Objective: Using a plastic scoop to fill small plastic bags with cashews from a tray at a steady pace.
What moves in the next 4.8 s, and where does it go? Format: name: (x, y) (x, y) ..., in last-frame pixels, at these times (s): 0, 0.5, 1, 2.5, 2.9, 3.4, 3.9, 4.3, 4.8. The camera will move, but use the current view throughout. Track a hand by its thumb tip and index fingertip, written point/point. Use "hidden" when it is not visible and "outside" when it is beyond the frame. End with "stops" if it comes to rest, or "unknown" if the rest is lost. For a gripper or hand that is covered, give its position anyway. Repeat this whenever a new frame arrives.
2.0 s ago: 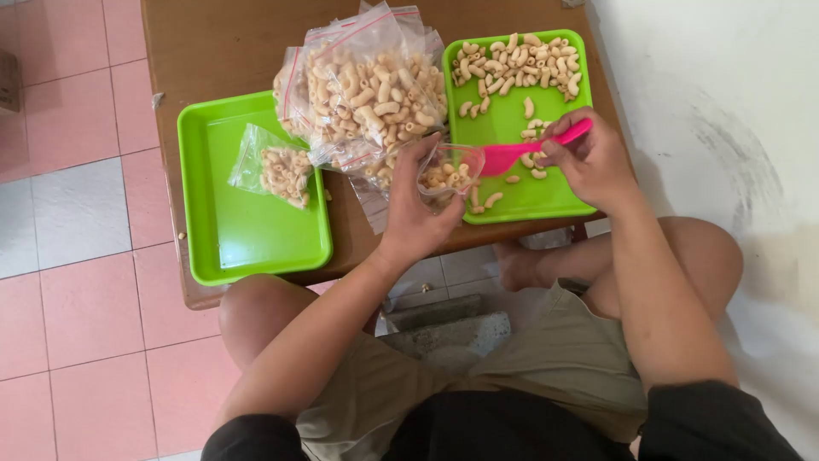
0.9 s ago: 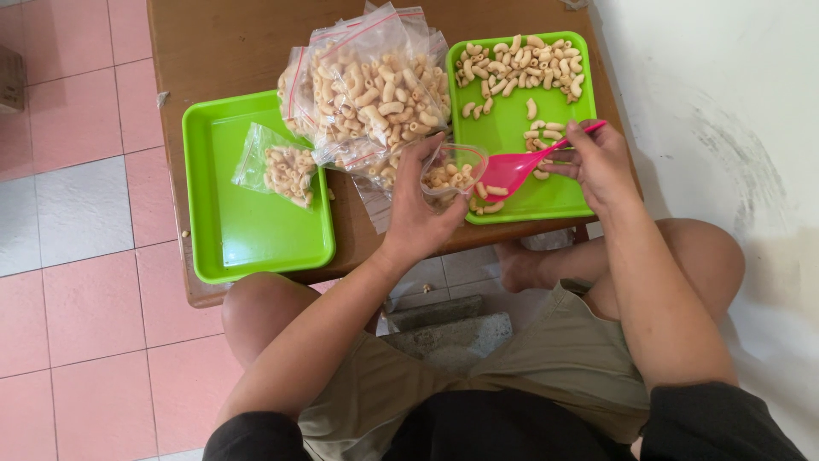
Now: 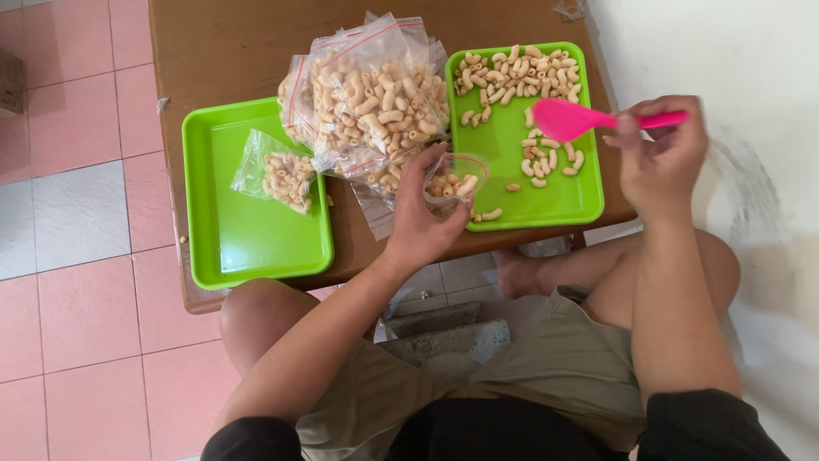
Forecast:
pink plastic scoop: (598, 119) (530, 171) (546, 161) (526, 177) (540, 168) (577, 135) (563, 135) (545, 142) (529, 176)
right hand: (623, 114)/(643, 113) (556, 144)/(565, 144) (591, 125)/(594, 133) (557, 146)/(561, 150) (578, 135)/(584, 141) (639, 108)/(638, 118) (628, 140)/(633, 128) (579, 128)/(590, 127) (558, 144)/(563, 148)

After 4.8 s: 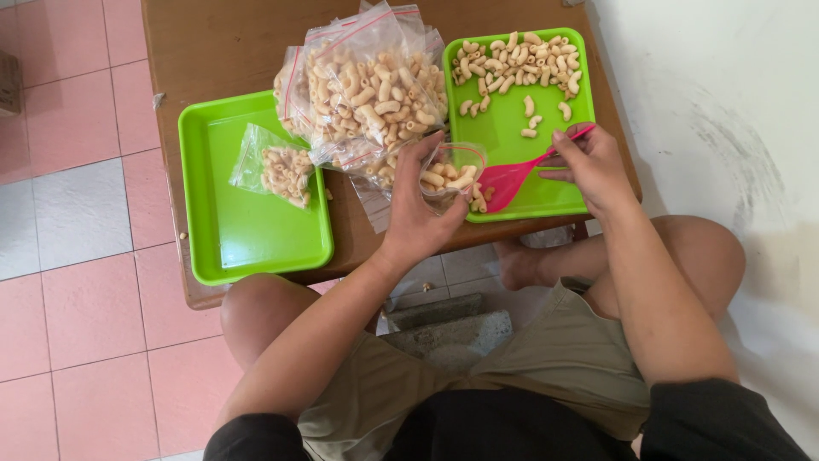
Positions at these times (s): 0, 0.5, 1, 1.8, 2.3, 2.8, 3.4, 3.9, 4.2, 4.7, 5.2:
pink plastic scoop: (529, 165) (551, 147) (561, 125) (607, 102) (558, 135) (531, 150) (526, 168) (528, 169) (556, 138) (552, 133) (597, 128)
right hand: (558, 132)/(563, 136) (599, 110)/(601, 117) (630, 120)/(634, 108) (616, 99)/(635, 100) (581, 132)/(598, 125) (561, 134)/(571, 129) (556, 133)/(559, 141) (559, 128)/(560, 138) (609, 103)/(608, 111) (616, 140)/(625, 119) (605, 138)/(614, 124)

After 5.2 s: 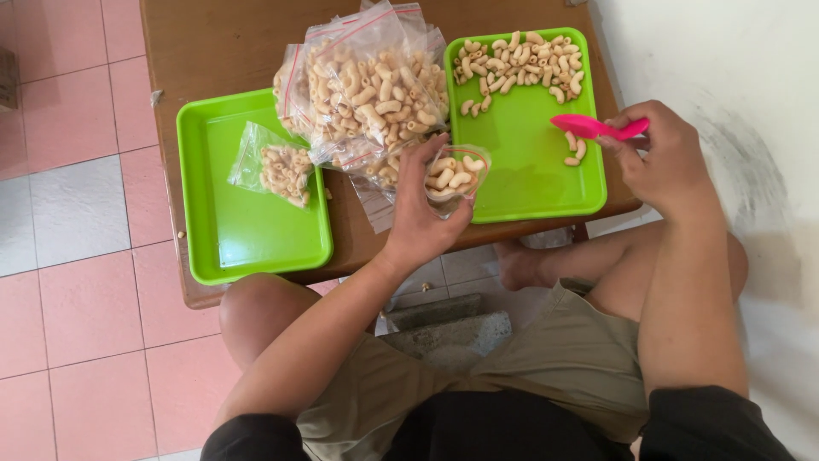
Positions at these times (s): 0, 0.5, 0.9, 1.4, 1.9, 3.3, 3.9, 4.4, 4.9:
pink plastic scoop: (599, 129) (589, 162) (526, 169) (531, 168) (554, 146) (527, 170) (577, 122) (580, 129) (565, 173)
small clear zip bag of snacks: (454, 175) (452, 174) (451, 175) (453, 175) (453, 175) (451, 173) (451, 180) (455, 171) (480, 154)
left hand: (466, 197)/(444, 138) (463, 194)/(441, 136) (462, 197)/(438, 131) (466, 197)/(440, 132) (461, 198)/(441, 132) (463, 197)/(440, 131) (469, 197)/(443, 138) (471, 190)/(439, 132) (506, 178)/(457, 99)
right hand: (607, 139)/(617, 125) (608, 135)/(626, 133) (554, 135)/(560, 139) (562, 128)/(563, 139) (595, 113)/(603, 116) (556, 135)/(557, 144) (661, 102)/(660, 96) (614, 122)/(642, 118) (543, 194)/(570, 121)

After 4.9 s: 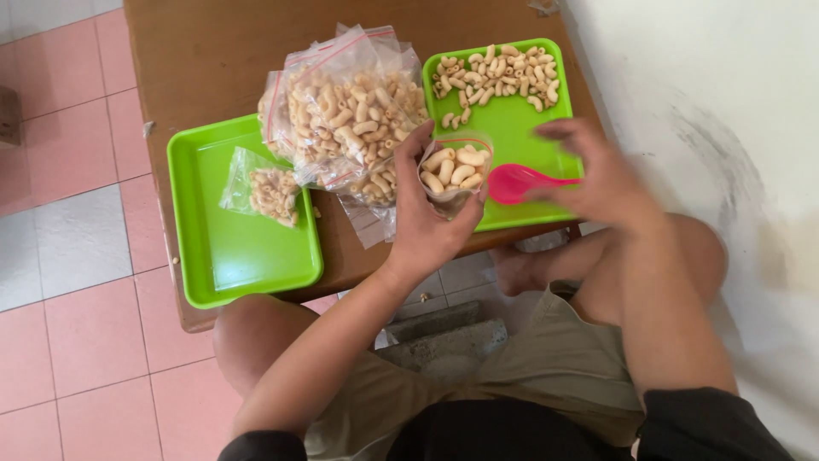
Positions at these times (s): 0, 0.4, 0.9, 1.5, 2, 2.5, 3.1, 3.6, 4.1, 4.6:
small clear zip bag of snacks: (454, 170) (493, 171) (481, 184) (467, 193) (469, 199) (473, 198) (472, 204) (475, 207) stops
left hand: (481, 193)/(427, 120) (488, 212)/(433, 126) (483, 197)/(472, 167) (468, 184)/(463, 176) (468, 184)/(463, 176) (465, 184)/(460, 182) (468, 181)/(470, 185) (467, 185)/(461, 173) (484, 171)/(480, 179) (483, 172)/(479, 174)
right hand: (524, 205)/(545, 132) (478, 220)/(481, 160) (483, 187)/(460, 186) (460, 181)/(458, 208) (468, 175)/(467, 202) (486, 171)/(483, 184) (475, 174)/(473, 190) (480, 167)/(478, 188) (481, 167)/(479, 182) (472, 168)/(475, 186)

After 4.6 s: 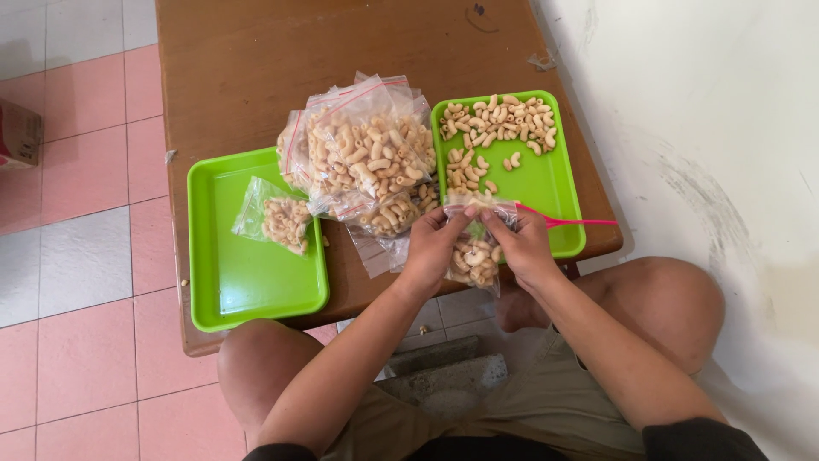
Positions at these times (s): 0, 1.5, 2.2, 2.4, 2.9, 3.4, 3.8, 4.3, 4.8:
small clear zip bag of snacks: (476, 245) (474, 223) (478, 216) (484, 226) (480, 230) (478, 241) (476, 241) (475, 244) (479, 251)
left hand: (485, 207)/(481, 209) (458, 203)/(450, 200) (451, 203)/(449, 199) (461, 211)/(454, 207) (477, 226)/(466, 210) (480, 229)/(475, 220) (475, 226)/(470, 222) (479, 226)/(472, 224) (491, 233)/(485, 227)
right hand: (475, 203)/(478, 220) (509, 196)/(510, 202) (517, 201)/(520, 204) (523, 200)/(526, 203) (509, 212)/(517, 215) (490, 223)/(494, 228) (493, 222)/(498, 218) (495, 220)/(494, 221) (487, 230)/(486, 233)

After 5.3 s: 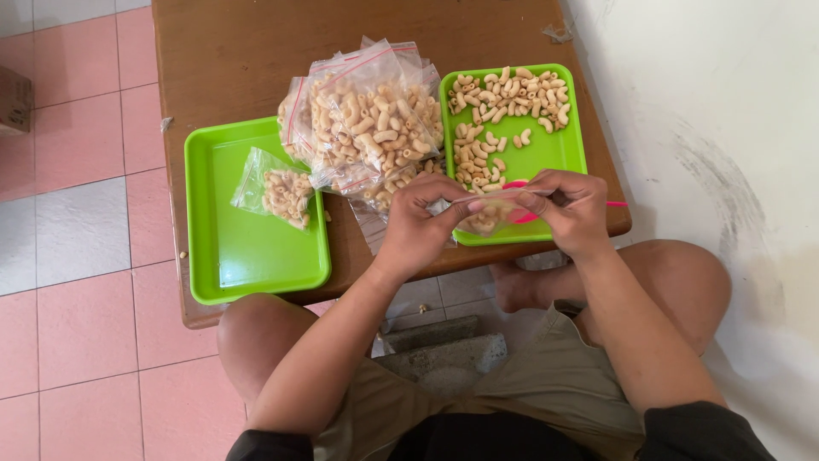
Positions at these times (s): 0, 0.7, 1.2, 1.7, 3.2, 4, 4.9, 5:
small clear zip bag of snacks: (489, 211) (444, 184) (359, 101) stops
empty clear plastic zip bags: (375, 229) (375, 229) (375, 229) (375, 229) (430, 205) (463, 201) (385, 213) (371, 205)
left hand: (481, 203)/(477, 202) (427, 166)/(421, 154) (332, 157)/(304, 142) (380, 164)/(357, 120) (399, 193)/(367, 121) (455, 196)/(400, 171) (329, 193)/(325, 189) (291, 186)/(288, 184)
right hand: (518, 193)/(526, 199) (466, 227)/(467, 204) (396, 135)/(410, 95) (417, 135)/(416, 105) (479, 177)/(477, 173) (511, 153)/(515, 148) (456, 232)/(463, 215) (448, 216)/(466, 210)

